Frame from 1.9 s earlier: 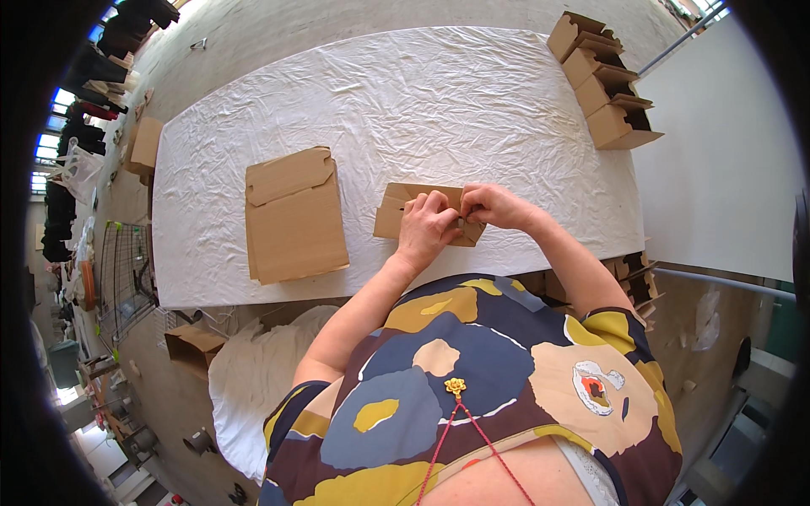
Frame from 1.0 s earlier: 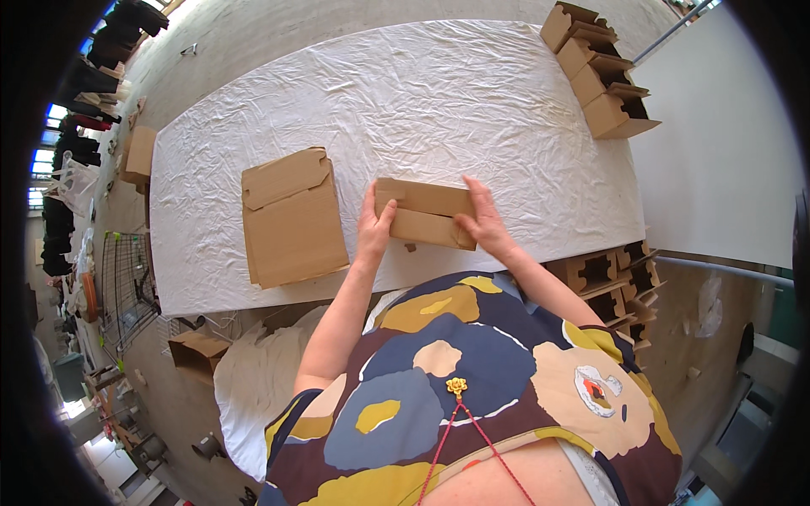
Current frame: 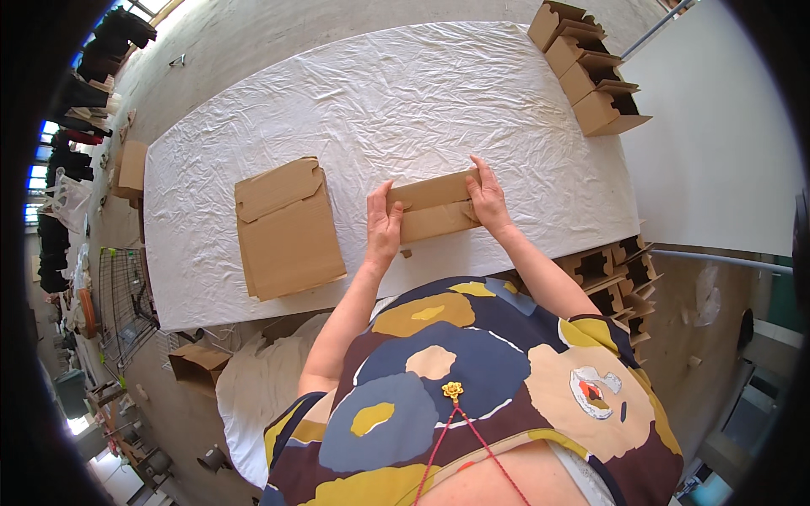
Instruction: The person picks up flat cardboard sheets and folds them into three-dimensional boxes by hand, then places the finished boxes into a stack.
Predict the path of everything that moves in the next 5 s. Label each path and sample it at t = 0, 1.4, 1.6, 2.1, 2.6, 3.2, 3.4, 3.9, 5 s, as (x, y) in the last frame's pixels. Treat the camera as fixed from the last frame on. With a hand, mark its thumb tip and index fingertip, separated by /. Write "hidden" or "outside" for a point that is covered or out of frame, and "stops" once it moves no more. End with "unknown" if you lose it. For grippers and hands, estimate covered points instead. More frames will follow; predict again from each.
brown cardboard box: (434, 206) (427, 211) (427, 211) (427, 212) (425, 210) (441, 167) (445, 188) (450, 199) (458, 211)
left hand: (400, 203)/(389, 181) (359, 200)/(354, 184) (380, 219)/(368, 200) (397, 237)/(379, 208) (397, 230)/(366, 193) (360, 197)/(366, 193) (371, 198)/(376, 191) (402, 202)/(382, 181) (411, 218)/(416, 189)
right hand: (467, 178)/(472, 156) (483, 182)/(485, 161) (480, 187)/(482, 168) (476, 197)/(477, 178) (466, 209)/(476, 179) (521, 183)/(506, 178) (521, 190)/(505, 184) (493, 204)/(494, 200) (505, 203)/(501, 182)

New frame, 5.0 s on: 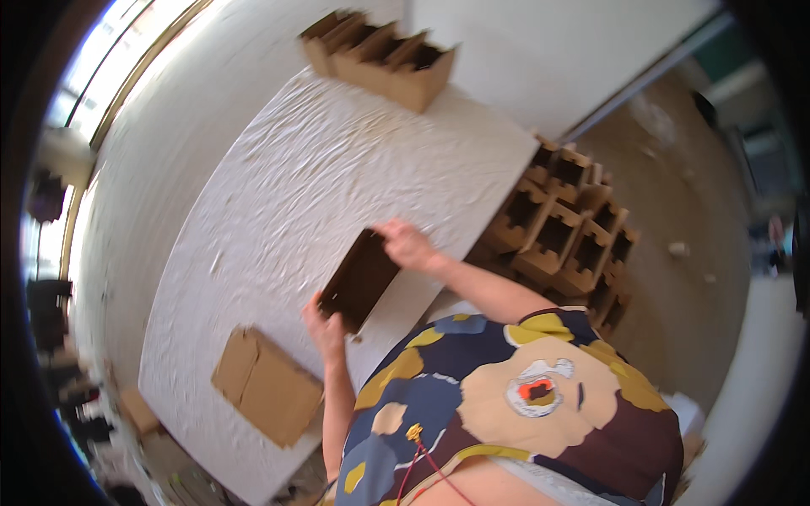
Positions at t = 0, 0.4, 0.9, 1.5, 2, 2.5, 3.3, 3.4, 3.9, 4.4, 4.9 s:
brown cardboard box: (361, 281) (353, 280) (353, 274) (356, 271) (350, 275) (354, 270) (354, 270) (358, 267) (380, 270) (379, 276) (375, 278)
left hand: (334, 315)/(319, 291) (309, 280)/(310, 274) (314, 265)/(310, 257) (291, 262)/(296, 245) (311, 277)/(307, 256) (328, 270)/(310, 251) (323, 266)/(315, 254) (323, 262)/(313, 248) (356, 272)/(350, 245) (362, 286)/(354, 256) (341, 279)/(349, 259)
right hand: (389, 242)/(373, 229) (392, 255)/(389, 248) (394, 248)/(394, 240) (364, 256)/(391, 233) (369, 247)/(367, 240) (376, 254)/(383, 235) (378, 252)/(384, 231) (381, 252)/(387, 232) (391, 252)/(393, 233) (391, 253)/(393, 229) (395, 246)/(387, 238)

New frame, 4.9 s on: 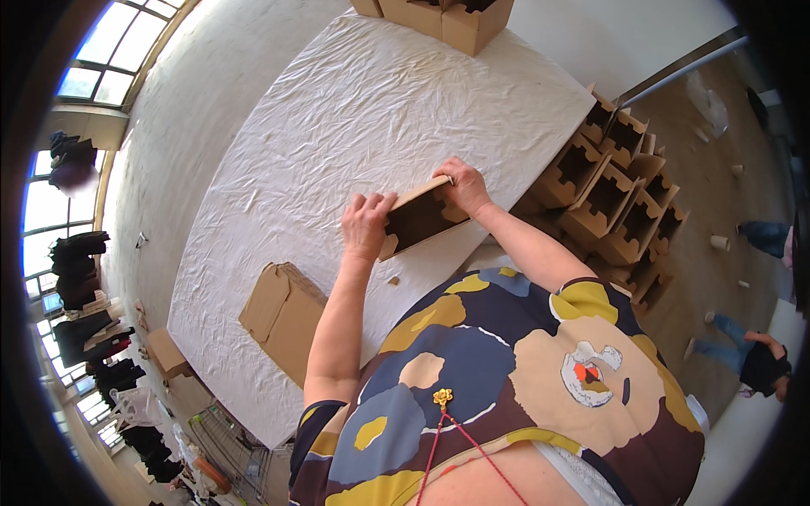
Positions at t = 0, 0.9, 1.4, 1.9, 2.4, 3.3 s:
brown cardboard box: (419, 218) (416, 214) (414, 213) (420, 214) (411, 218) (517, 84)
left hand: (382, 215)/(393, 195) (426, 245)/(409, 207) (421, 242)/(409, 213) (407, 228)/(399, 212) (392, 227)/(383, 215) (362, 246)/(345, 232)
right hand: (442, 186)/(435, 177) (454, 190)/(440, 172) (448, 222)/(448, 218) (443, 213)/(444, 202) (418, 222)/(407, 188) (525, 102)/(552, 73)

